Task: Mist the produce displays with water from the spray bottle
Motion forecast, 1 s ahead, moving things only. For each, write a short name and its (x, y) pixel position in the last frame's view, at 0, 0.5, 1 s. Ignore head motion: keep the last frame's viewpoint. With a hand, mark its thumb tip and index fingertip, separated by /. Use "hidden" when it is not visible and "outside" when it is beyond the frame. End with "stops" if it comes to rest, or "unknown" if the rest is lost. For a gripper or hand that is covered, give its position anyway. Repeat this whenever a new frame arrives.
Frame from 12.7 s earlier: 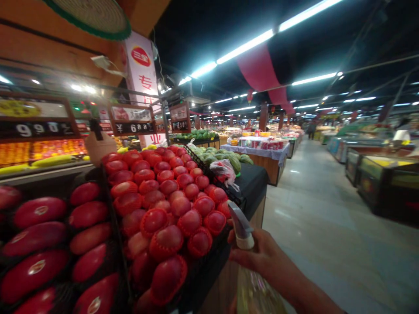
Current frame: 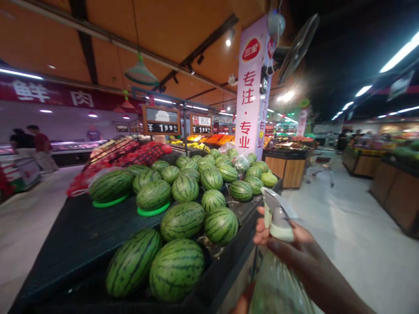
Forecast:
clear spray bottle with grey trigger: (280, 266) (232, 217) (227, 210)
right hand: (265, 230)/(257, 217) (218, 198)/(218, 188) (213, 185)/(210, 182)

